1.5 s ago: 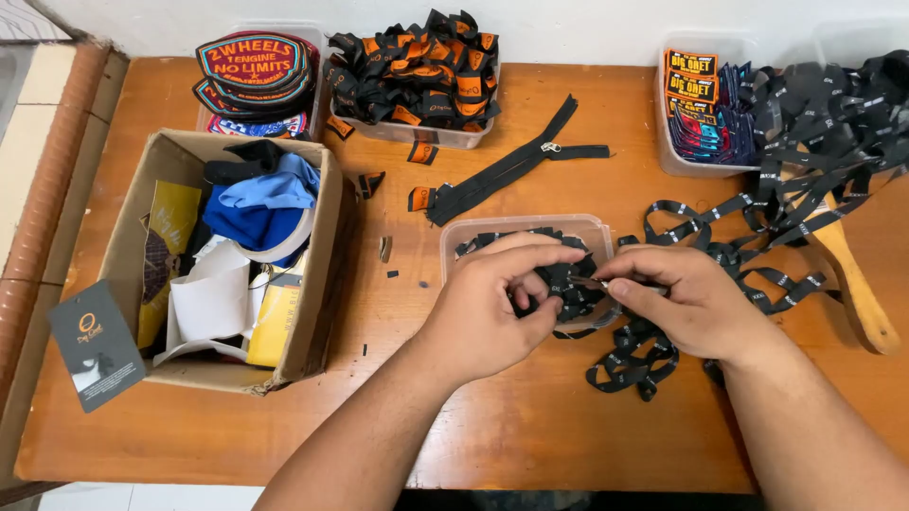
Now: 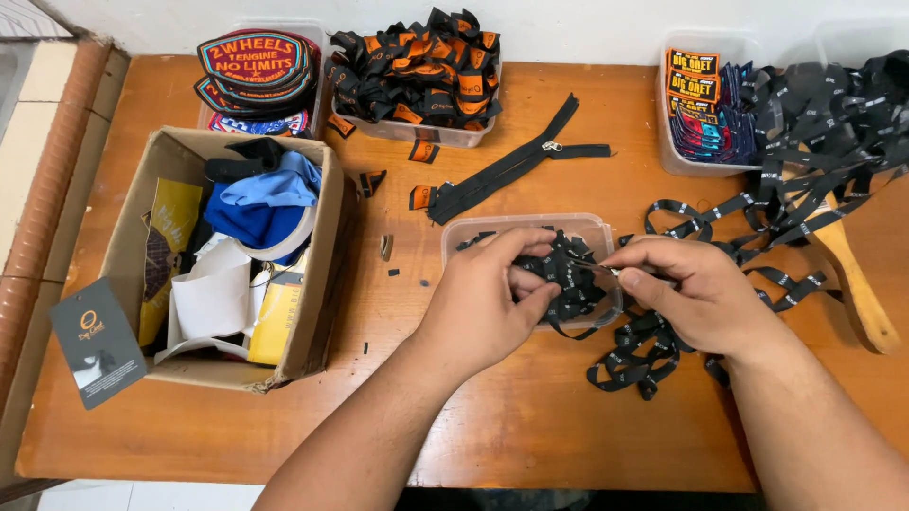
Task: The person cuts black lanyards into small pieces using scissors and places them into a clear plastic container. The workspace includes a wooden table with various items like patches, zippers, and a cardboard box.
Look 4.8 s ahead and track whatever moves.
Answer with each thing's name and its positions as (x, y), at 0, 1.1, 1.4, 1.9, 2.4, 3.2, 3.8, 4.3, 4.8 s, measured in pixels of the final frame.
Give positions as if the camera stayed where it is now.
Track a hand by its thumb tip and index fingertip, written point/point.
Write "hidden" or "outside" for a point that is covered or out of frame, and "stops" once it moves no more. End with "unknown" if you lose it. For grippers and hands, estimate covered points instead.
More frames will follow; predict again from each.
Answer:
small thread snips: (602, 270) (653, 265) (653, 266) (606, 279) (601, 288) (600, 288) (598, 284) (640, 275) (647, 278)
long black printed ribbon: (562, 295) (592, 312) (593, 315) (562, 288) (562, 292) (563, 292) (563, 292) (569, 297) (583, 298)
left hand: (550, 294)/(554, 240) (578, 322)/(590, 301) (586, 326)/(598, 299) (552, 286)/(569, 255) (559, 303)/(581, 265) (557, 304)/(583, 266) (557, 307)/(585, 264) (563, 307)/(578, 236) (577, 319)/(587, 267)
right hand: (625, 274)/(602, 266) (610, 273)/(610, 269) (611, 275)/(610, 270) (628, 279)/(587, 284) (621, 295)/(585, 287) (618, 292)/(585, 288) (616, 290)/(586, 285) (614, 294)/(600, 271) (608, 289)/(611, 284)

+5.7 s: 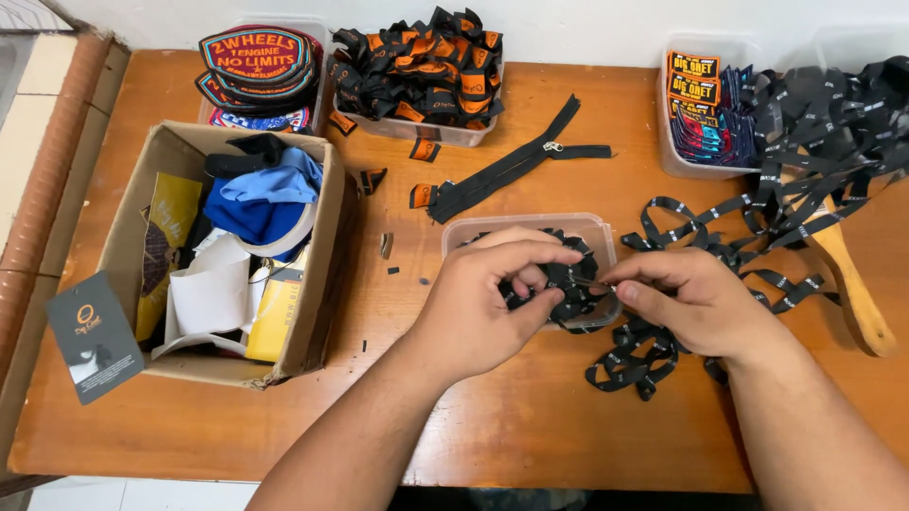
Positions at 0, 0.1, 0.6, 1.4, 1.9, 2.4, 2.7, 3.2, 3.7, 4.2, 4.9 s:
small thread snips: (602, 285) (603, 285) (600, 289) (599, 289) (601, 288) (600, 289) (600, 289) (604, 282) (614, 272) (619, 292) (639, 271)
long black printed ribbon: (565, 288) (568, 288) (572, 292) (569, 292) (570, 293) (571, 293) (571, 294) (567, 290) (566, 290) (577, 303) (599, 305)
left hand: (556, 290)/(579, 261) (556, 294)/(580, 264) (563, 299)/(588, 267) (567, 301)/(589, 266) (567, 302)/(589, 267) (568, 304)/(591, 266) (567, 303)/(591, 270) (561, 304)/(586, 254) (554, 300)/(572, 249) (578, 318)/(586, 232) (584, 328)/(592, 291)
right hand: (619, 289)/(597, 284) (620, 288)/(593, 289) (616, 294)/(591, 293) (617, 293)/(595, 291) (620, 293)/(596, 292) (618, 294)/(594, 291) (616, 294)/(594, 292) (625, 287)/(605, 293) (628, 286)/(606, 276) (596, 305)/(586, 279) (617, 272)/(613, 273)

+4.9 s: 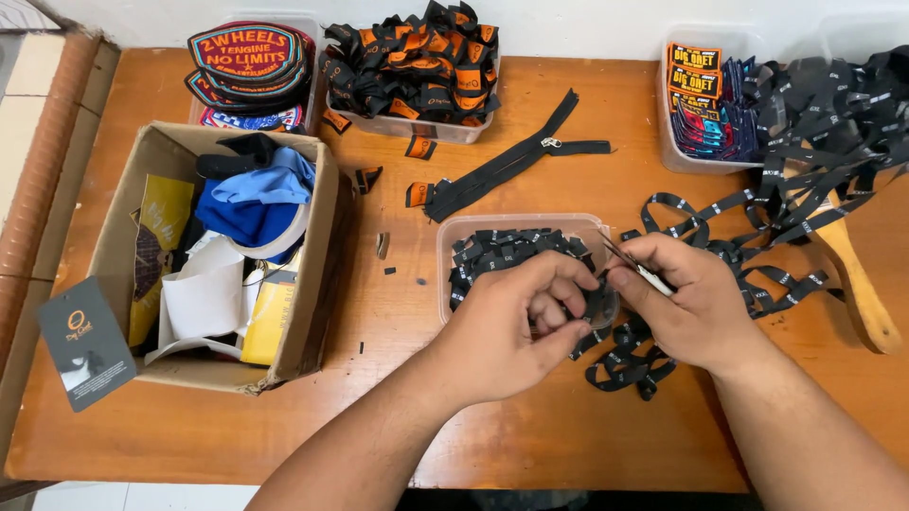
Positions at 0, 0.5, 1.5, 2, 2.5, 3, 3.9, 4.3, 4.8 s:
small thread snips: (639, 270) (637, 271) (615, 273) (604, 291) (602, 292) (604, 283) (625, 289) (631, 287) (642, 280)
long black printed ribbon: (598, 305) (596, 314) (561, 285) (566, 295) (566, 297) (569, 292) (572, 293) (587, 302) (570, 304)
left hand: (582, 329)/(590, 292) (591, 334)/(578, 311) (547, 286)/(573, 257) (558, 307)/(584, 263) (558, 309)/(586, 269) (556, 307)/(586, 258) (567, 304)/(580, 243) (581, 320)/(581, 252) (568, 316)/(591, 290)
right hand: (616, 271)/(612, 272) (612, 275)/(608, 274) (637, 280)/(610, 284) (622, 295)/(591, 297) (619, 299)/(589, 299) (621, 286)/(597, 291) (600, 298)/(588, 274) (608, 293)/(602, 287) (630, 294)/(617, 261)

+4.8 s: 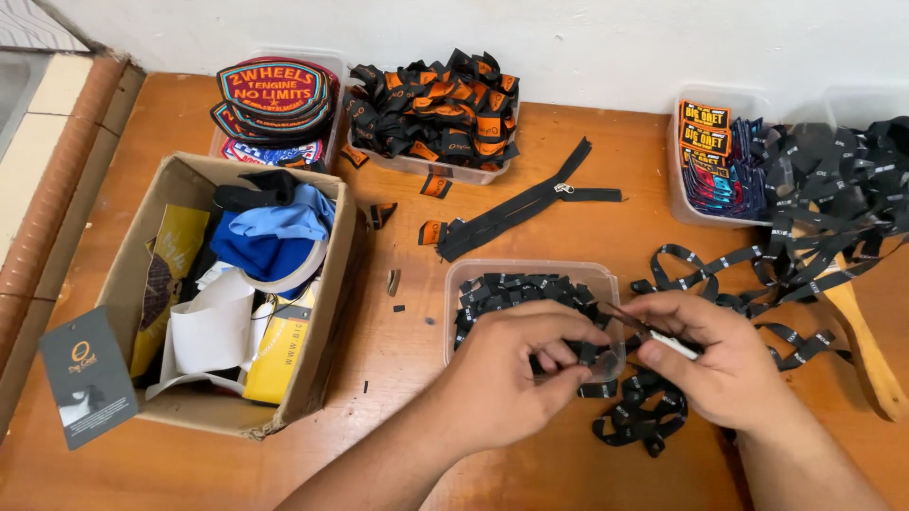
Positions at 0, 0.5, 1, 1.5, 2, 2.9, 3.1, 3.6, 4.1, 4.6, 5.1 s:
small thread snips: (653, 332) (617, 354) (617, 349) stops
left hand: (583, 370)/(607, 345) (574, 363)/(598, 332) (572, 361)/(599, 327) (573, 362)/(600, 329) (574, 365)/(600, 329) (573, 362)/(600, 329) (571, 365)/(602, 330) (571, 364)/(602, 332) (572, 362)/(601, 329) (570, 356)/(599, 319) (568, 356)/(599, 322)
right hand: (642, 346)/(628, 311) (637, 357)/(603, 358) stops

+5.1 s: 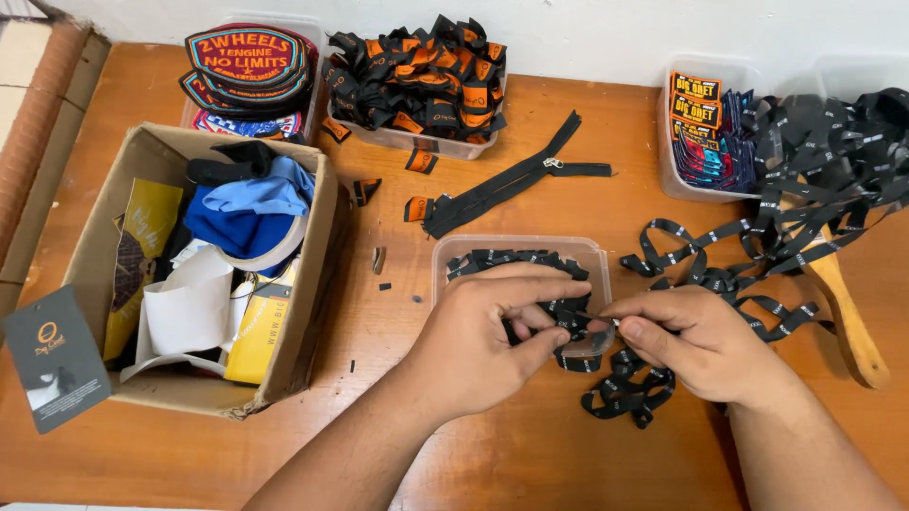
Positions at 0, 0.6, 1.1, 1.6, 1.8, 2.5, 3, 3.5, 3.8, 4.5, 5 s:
small thread snips: (605, 319) (606, 320) (606, 320) (604, 321) (605, 320) (611, 312) (611, 300) (613, 303) (613, 315) stops
long black printed ribbon: (571, 321) (571, 321) (570, 321) (569, 323) (570, 322) (565, 314) (567, 311) (554, 304) (568, 311) (572, 327) (571, 327)
left hand: (557, 330)/(588, 295) (559, 333)/(586, 295) (557, 333)/(585, 289) (560, 336)/(591, 295) (560, 337)/(590, 294) (550, 326)/(570, 270) (556, 320)/(563, 314) (539, 288)/(544, 297) (559, 321)/(580, 284) (562, 346)/(597, 297) (562, 347)/(598, 297)
right hand: (626, 324)/(595, 329) (624, 326)/(595, 329) (625, 325)/(593, 330) (624, 324)/(594, 329) (624, 325)/(593, 328) (632, 317)/(602, 318) (638, 308)/(606, 306) (639, 306)/(600, 309) (635, 315)/(598, 320) (632, 323)/(596, 321) (629, 326)/(597, 319)

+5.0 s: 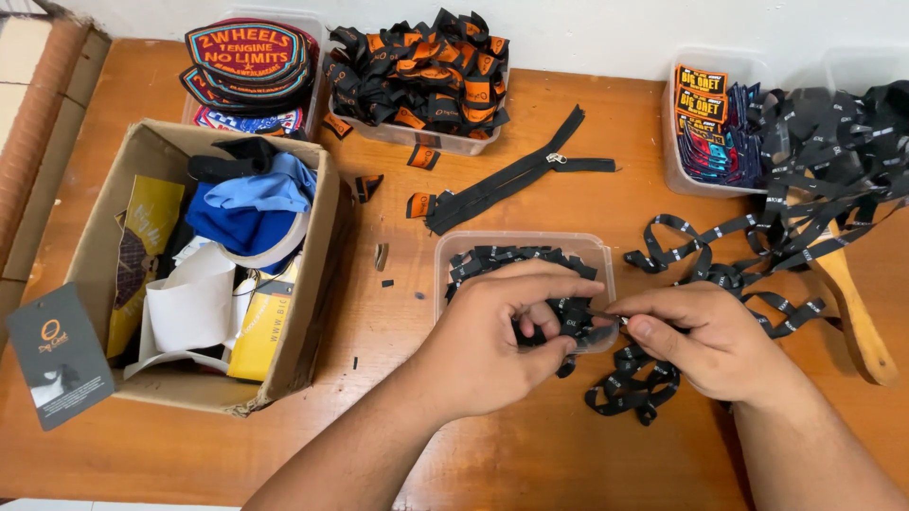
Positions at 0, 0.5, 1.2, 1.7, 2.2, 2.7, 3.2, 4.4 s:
small thread snips: (614, 318) (611, 317) (620, 307) (616, 301) (613, 295) (620, 291) (619, 298) (611, 316)
long black printed ribbon: (574, 324) (574, 323) (568, 312) (568, 310) (567, 310) (569, 306) (565, 304) (574, 313)
left hand: (565, 344)/(602, 293) (565, 344)/(602, 293) (564, 333)/(565, 280) (560, 323)/(567, 292) (553, 322)/(569, 290) (567, 305)/(572, 295) (554, 303)/(570, 301) (571, 329)/(591, 286)
right hand: (633, 323)/(600, 316) (631, 325)/(599, 316) (642, 310)/(608, 309) (641, 310)/(608, 302) (639, 305)/(609, 298) (640, 300)/(613, 291) (645, 302)/(605, 300) (631, 321)/(597, 317)

